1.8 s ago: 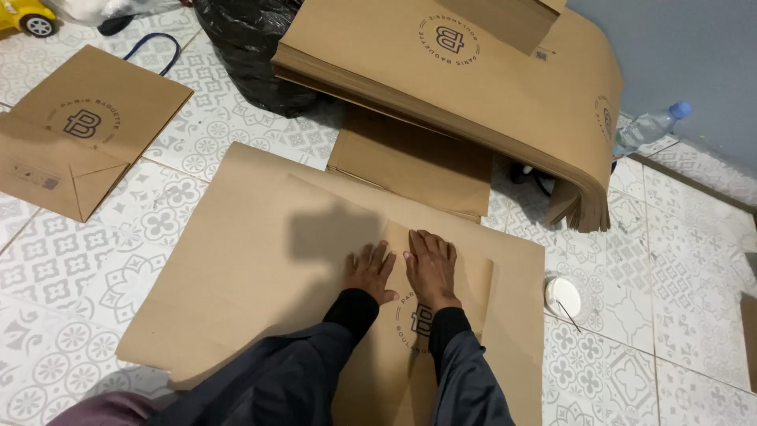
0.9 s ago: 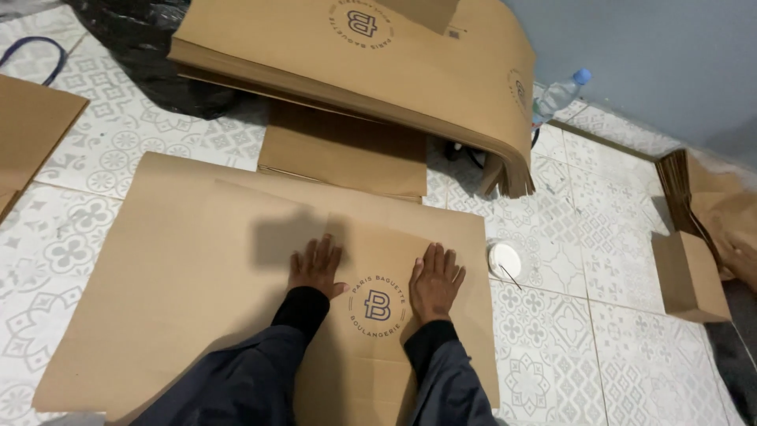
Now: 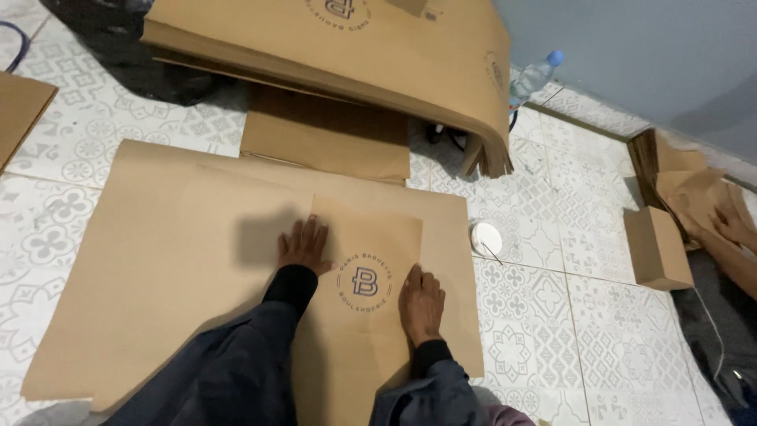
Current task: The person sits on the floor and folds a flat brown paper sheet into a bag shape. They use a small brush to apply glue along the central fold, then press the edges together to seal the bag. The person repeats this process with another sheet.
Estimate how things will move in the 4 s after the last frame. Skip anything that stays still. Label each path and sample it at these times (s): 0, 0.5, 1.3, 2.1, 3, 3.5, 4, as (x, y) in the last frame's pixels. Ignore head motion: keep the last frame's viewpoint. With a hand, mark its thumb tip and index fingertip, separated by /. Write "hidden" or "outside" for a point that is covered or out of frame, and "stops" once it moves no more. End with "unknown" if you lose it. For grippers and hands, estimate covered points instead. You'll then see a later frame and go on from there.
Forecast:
brown paper sheet with logo: (317, 293) (317, 277) (306, 280) (310, 280) (306, 271) (309, 279) (307, 281)
left hand: (334, 263)/(324, 227) (334, 246)/(322, 210) (331, 335)/(315, 297) (332, 336)/(314, 296) (334, 340)/(312, 291) (334, 347)/(314, 297) (336, 348)/(315, 300)
right hand: (407, 282)/(416, 267) (405, 281)/(416, 269) (402, 294)/(414, 277) (323, 224)/(330, 197) (345, 217)/(353, 196) (403, 291)/(412, 271) (425, 341)/(416, 329)

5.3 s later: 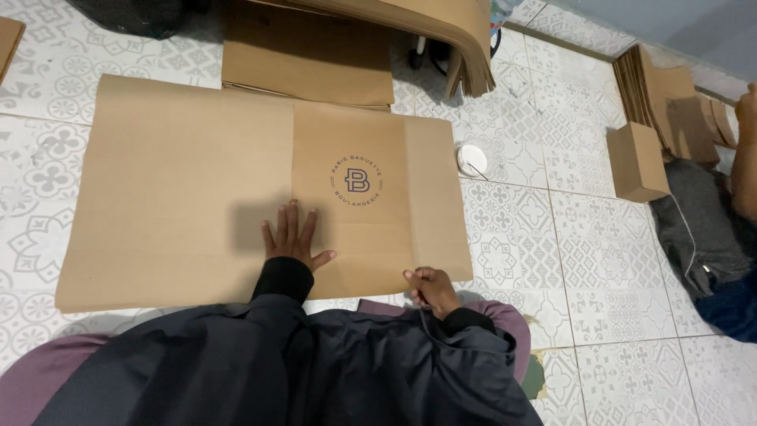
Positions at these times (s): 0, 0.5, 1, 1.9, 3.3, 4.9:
brown paper sheet with logo: (302, 195) (298, 197) (325, 206) (330, 203) stops
left hand: (336, 249)/(313, 213) (295, 231)/(266, 193) (229, 223)/(198, 203) (201, 203)/(203, 207) (261, 202)/(269, 190) (209, 219)/(223, 190)
right hand: (406, 273)/(412, 281) (406, 275)/(409, 284) (380, 257)/(369, 233) (296, 256)/(283, 229) (289, 255)/(281, 230) (286, 241)/(279, 226)

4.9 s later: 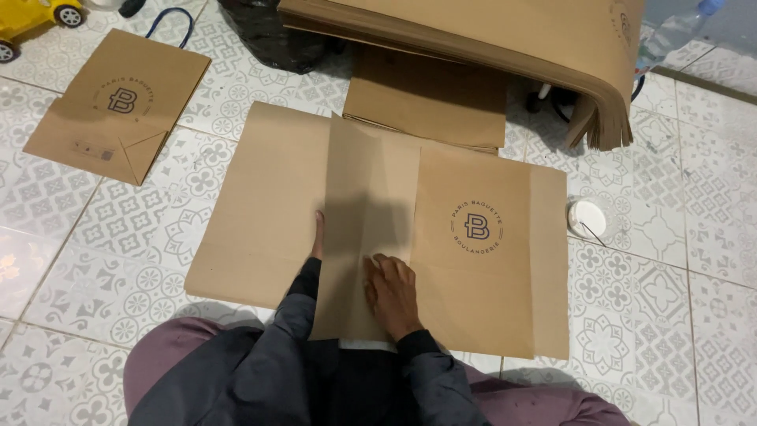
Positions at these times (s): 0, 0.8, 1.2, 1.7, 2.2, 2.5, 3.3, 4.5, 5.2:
brown paper sheet with logo: (421, 243) (426, 238) (433, 239) (442, 236) (446, 235) (446, 234) (445, 237) (446, 234) (446, 231)
left hand: (305, 237)/(322, 212) (362, 214)/(366, 196) (393, 223)/(384, 198) (412, 188)/(406, 155) (415, 171)/(404, 138) (413, 171)/(402, 138) (414, 170)/(402, 138) (420, 172)/(402, 138) (421, 172)/(403, 138)
right hand: (368, 279)/(365, 261) (377, 263)/(379, 249) (413, 239)/(413, 227) (412, 251)/(427, 221) (409, 241)/(426, 217) (408, 240)/(426, 214) (406, 245)/(425, 219) (400, 271)/(417, 241) (407, 266)/(403, 278)

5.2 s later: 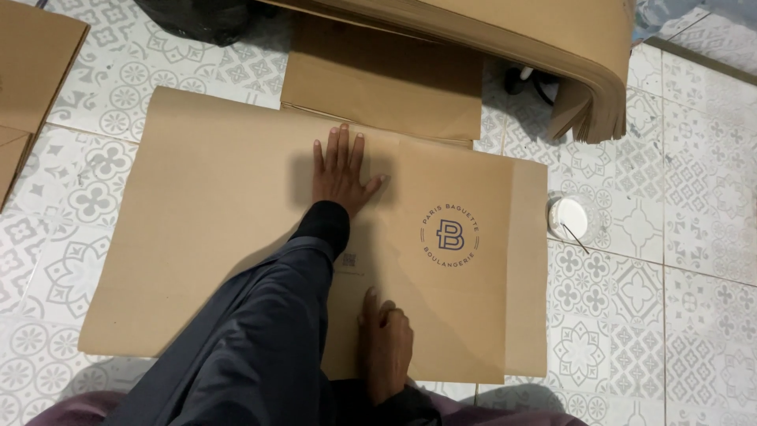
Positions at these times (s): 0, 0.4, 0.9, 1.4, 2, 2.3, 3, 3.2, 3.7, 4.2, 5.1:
left hand: (385, 177)/(360, 135) (380, 175)/(361, 135) (376, 173)/(360, 134) (368, 168)/(360, 135) (355, 189)/(342, 154) (348, 218)/(337, 184) (346, 251)/(333, 215) (347, 252)/(332, 215) (348, 254)/(333, 217) (346, 289)/(329, 250) (346, 304)/(326, 264)
right hand: (371, 301)/(366, 315) (365, 326)/(351, 297) (350, 286)/(363, 267) (372, 185)/(377, 154) (367, 181)/(377, 155) (368, 181)/(378, 156) (361, 254)/(370, 218) (355, 313)/(367, 278) (353, 319)/(366, 285) (352, 320)/(365, 285) (347, 330)/(363, 292)

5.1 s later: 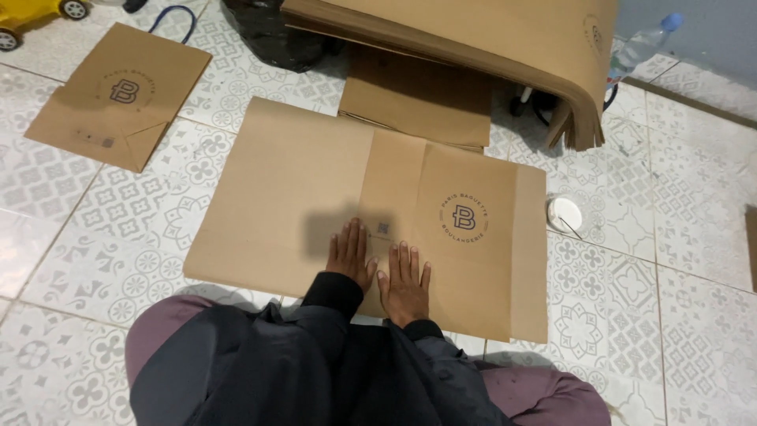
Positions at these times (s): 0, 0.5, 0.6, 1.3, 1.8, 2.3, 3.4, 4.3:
left hand: (377, 260)/(364, 228) (374, 308)/(354, 274) (375, 314)/(353, 280) (366, 338)/(344, 315) (340, 296)/(332, 304) (352, 289)/(343, 265) (382, 155)/(374, 130) (397, 297)/(372, 250)
right hand: (379, 272)/(392, 249) (380, 276)/(393, 251) (381, 276)/(392, 252) (380, 275)/(393, 249) (379, 276)/(393, 251) (378, 275)/(391, 249) (378, 273)/(393, 240) (527, 241)/(532, 234)

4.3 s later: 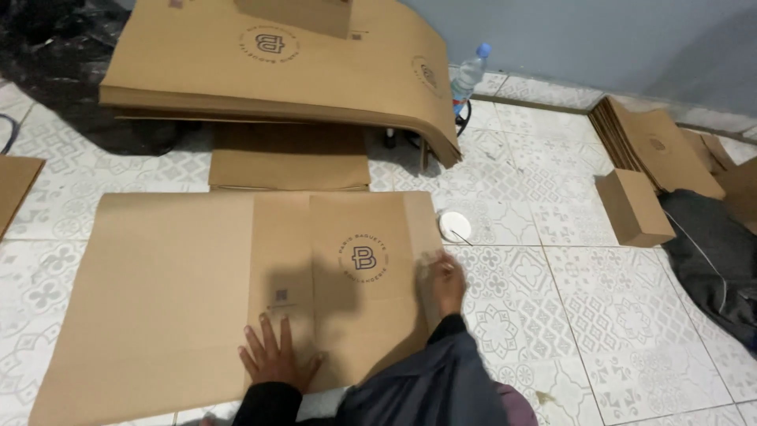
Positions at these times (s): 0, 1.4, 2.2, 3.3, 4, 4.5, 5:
brown paper sheet with logo: (331, 284) (335, 287) (333, 284) (291, 281) stops
small thin glue brush: (461, 238) (460, 239) (476, 226) (313, 200) (311, 196) (314, 215) (315, 198)
left hand: (324, 357)/(283, 317) (313, 364)/(285, 314) (270, 356)/(284, 346) (295, 368)/(259, 317) stops
right hand: (432, 261)/(435, 253) (471, 240)/(465, 245) (477, 235)/(475, 237) (326, 197)/(319, 200) (327, 194)/(318, 196) (327, 209)/(318, 213) (329, 197)/(321, 200)

